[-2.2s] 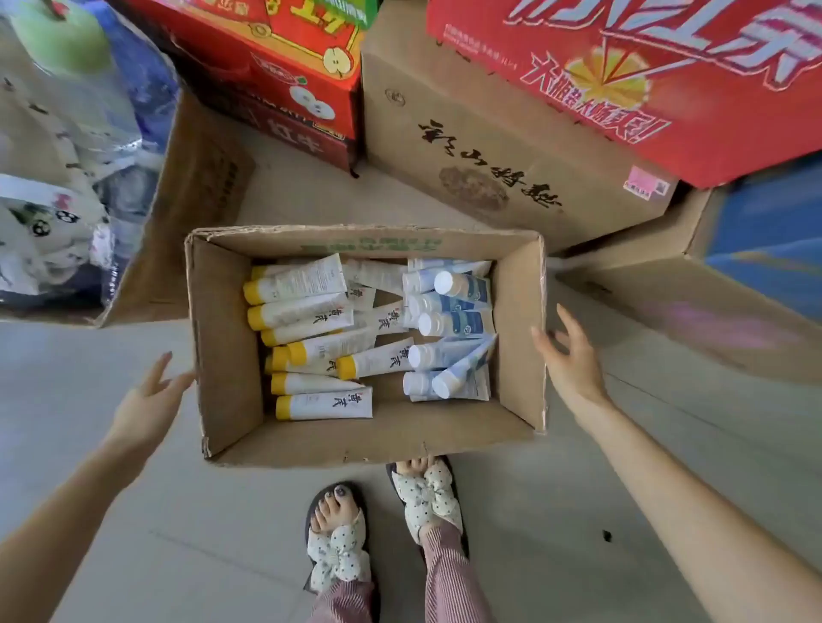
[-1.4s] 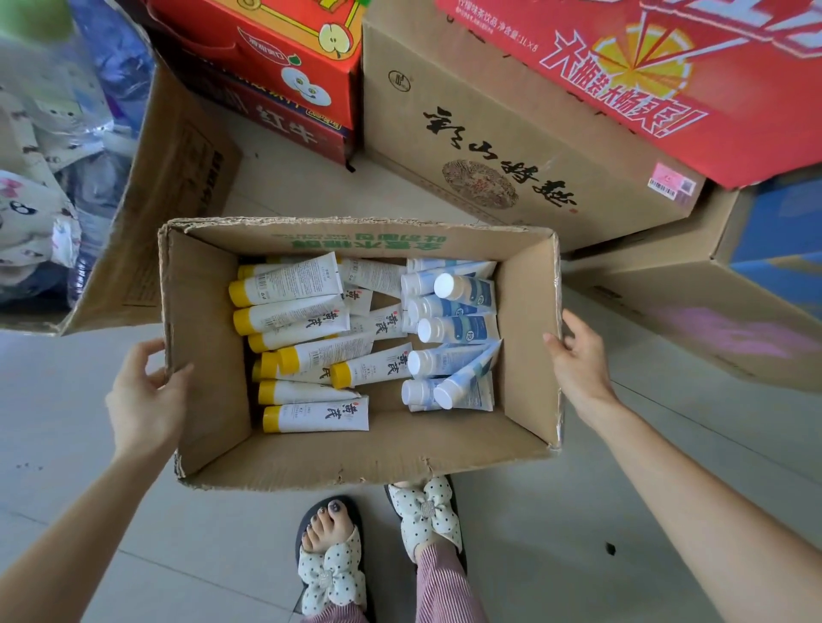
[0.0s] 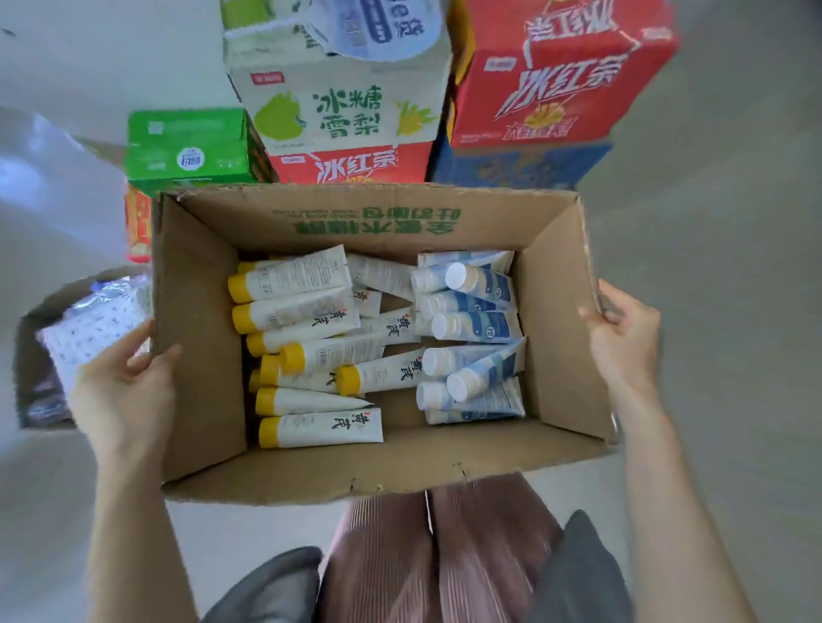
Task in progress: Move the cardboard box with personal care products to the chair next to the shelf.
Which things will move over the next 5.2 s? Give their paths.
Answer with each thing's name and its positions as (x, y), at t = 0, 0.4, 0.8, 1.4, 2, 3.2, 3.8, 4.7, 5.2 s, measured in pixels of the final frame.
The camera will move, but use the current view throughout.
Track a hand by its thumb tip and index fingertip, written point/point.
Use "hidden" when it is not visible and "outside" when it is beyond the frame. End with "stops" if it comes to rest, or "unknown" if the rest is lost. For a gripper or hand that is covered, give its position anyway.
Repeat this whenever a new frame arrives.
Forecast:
open cardboard box of tubes: (375, 342) (488, 424) (618, 555) outside outside outside outside outside outside
left hand: (174, 345)/(139, 309) (332, 342)/(322, 292) unknown
right hand: (582, 308)/(590, 279) (700, 498)/(719, 471) outside outside outside outside outside unknown

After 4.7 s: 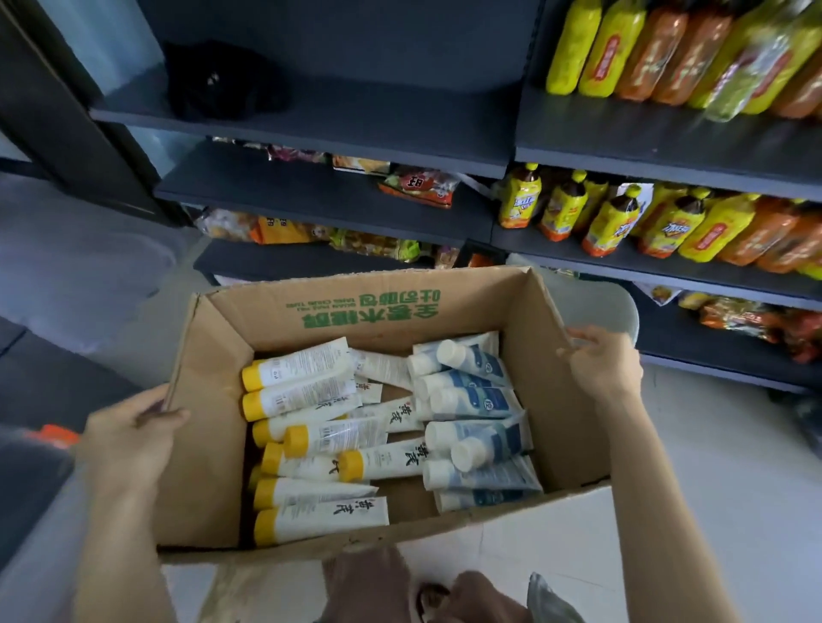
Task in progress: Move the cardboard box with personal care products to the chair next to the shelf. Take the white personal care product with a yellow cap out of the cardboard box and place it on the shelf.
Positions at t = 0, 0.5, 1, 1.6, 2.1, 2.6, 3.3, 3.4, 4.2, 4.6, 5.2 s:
open cardboard box of tubes: (381, 416) (381, 320) (414, 307) (439, 333) (439, 314) stops
white tube with yellow cap: (298, 394) (298, 394) (298, 394) (298, 394) (298, 394) (298, 394) (298, 394) (399, 286) (407, 217) (386, 199) (358, 176)
white tube with yellow cap: (297, 365) (297, 365) (297, 365) (297, 365) (297, 365) (297, 365) (297, 365) (297, 365) (297, 365) (297, 365) (399, 261)
left hand: (194, 405)/(180, 375) (250, 263)/(245, 249) (319, 250)/(315, 243) (362, 282)/(360, 276) (365, 277)/(361, 266) (357, 243)/(374, 230) (379, 227)/(397, 215) (380, 227)/(397, 217) (392, 220)/(399, 212) (371, 199)/(376, 190) (343, 177)/(349, 171)
right hand: (560, 348)/(564, 327) (523, 309)/(533, 297) (534, 295)/(534, 289) (537, 329)/(546, 326) (493, 321)/(526, 320) (406, 294)/(425, 305) (422, 295)/(426, 310) (425, 297)/(429, 313) (423, 202)/(421, 201) (412, 276)/(429, 299) (400, 268)/(414, 280)

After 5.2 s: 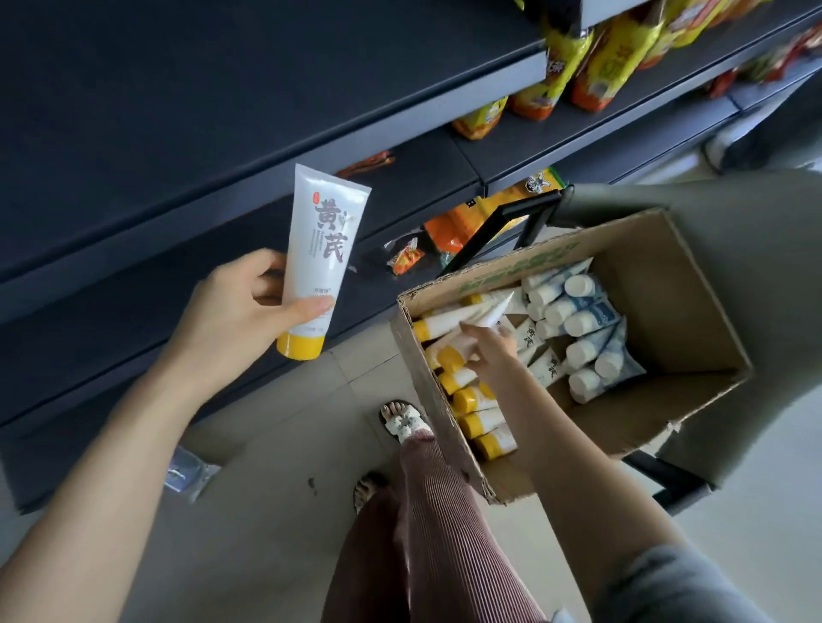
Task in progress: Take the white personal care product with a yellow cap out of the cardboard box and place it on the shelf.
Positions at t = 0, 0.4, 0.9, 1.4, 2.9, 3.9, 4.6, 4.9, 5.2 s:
white tube with yellow cap: (321, 261) (134, 239) hidden hidden hidden hidden hidden hidden hidden
white tube with yellow cap: (474, 333) (482, 262) hidden hidden hidden hidden hidden hidden hidden
left hand: (328, 305)/(316, 276) (188, 302)/(157, 255) unknown
right hand: (456, 327)/(478, 324) (475, 276)/(456, 235) unknown

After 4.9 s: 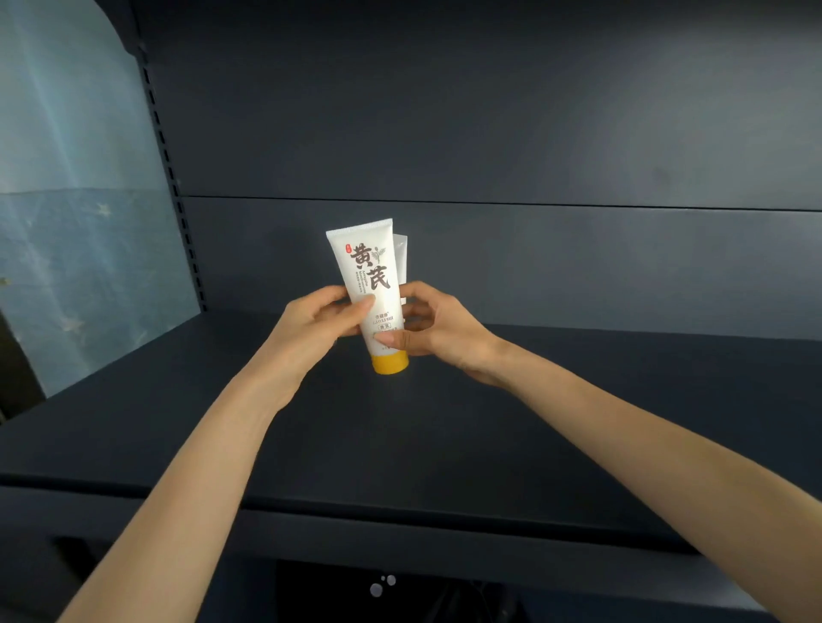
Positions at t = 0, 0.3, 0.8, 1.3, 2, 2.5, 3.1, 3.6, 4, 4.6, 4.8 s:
white tube with yellow cap: (372, 295) (424, 285) (430, 282) (429, 280) (430, 286) (430, 286) hidden hidden hidden hidden hidden
left hand: (375, 301)/(378, 289) (307, 356)/(281, 310) (275, 375)/(255, 325) (267, 370)/(251, 321) (358, 391)/(352, 327) (591, 526)/(532, 401) outside outside outside outside outside
right hand: (377, 336)/(380, 301) (413, 314)/(428, 294) (418, 305)/(441, 289) (420, 302)/(444, 286) (636, 429)/(673, 365) outside unknown

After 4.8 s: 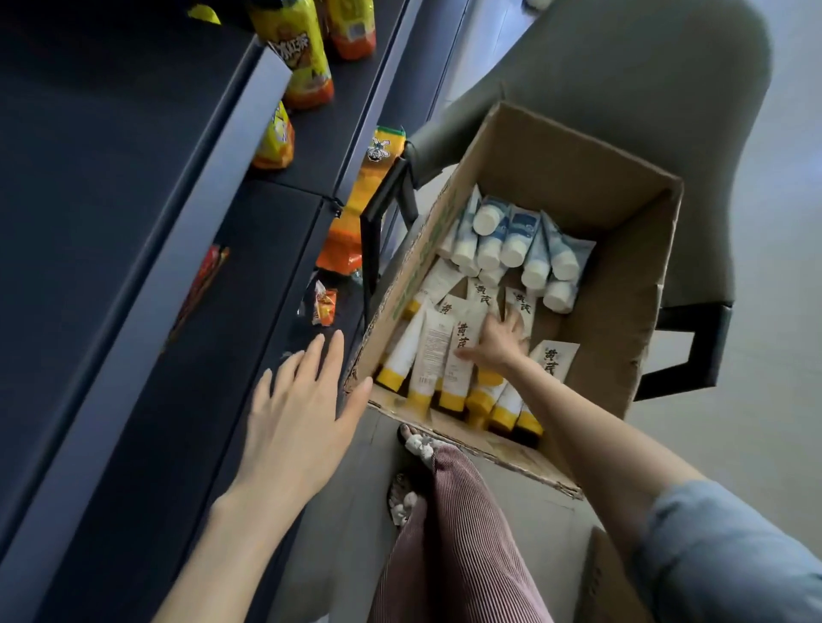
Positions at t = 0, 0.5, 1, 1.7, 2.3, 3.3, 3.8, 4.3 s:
white tube with yellow cap: (462, 360) (451, 351) (449, 291) (366, 298) (357, 310) hidden hidden hidden
white tube with yellow cap: (520, 315) (520, 315) (520, 315) (516, 317) (498, 347) (353, 150) hidden hidden
left hand: (366, 376)/(332, 318) (379, 342)/(354, 289) (450, 318)/(437, 295) (382, 327)/(370, 309) (370, 338)/(361, 319) unknown
right hand: (454, 352)/(489, 318) (446, 331)/(454, 323) (458, 259)/(454, 230) (480, 334)/(500, 326) (484, 350)/(507, 335) (285, 283)/(296, 132) unknown

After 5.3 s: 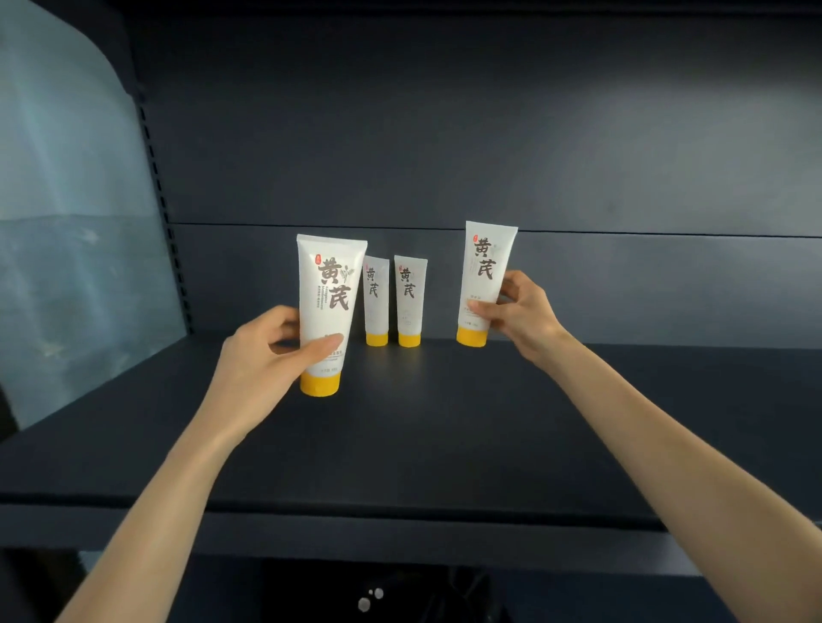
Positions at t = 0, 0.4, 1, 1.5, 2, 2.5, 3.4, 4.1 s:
white tube with yellow cap: (326, 313) (330, 313) (329, 323) (333, 307) (358, 293) (340, 293) (369, 310) (367, 309)
white tube with yellow cap: (483, 283) (459, 305) (445, 301) (438, 295) stops
left hand: (336, 338)/(323, 319) (339, 335)/(326, 318) (339, 340)/(328, 324) (346, 328)/(336, 306) (382, 319)/(359, 301) (339, 318)/(342, 280) (219, 425)/(210, 359) (210, 421)/(212, 347)
right hand: (468, 307)/(482, 282) (447, 320)/(463, 302) (435, 316)/(453, 301) (407, 312)/(410, 275) (358, 357)/(383, 279) (333, 341)/(359, 274) (357, 339)/(381, 312) (383, 326)/(417, 303)

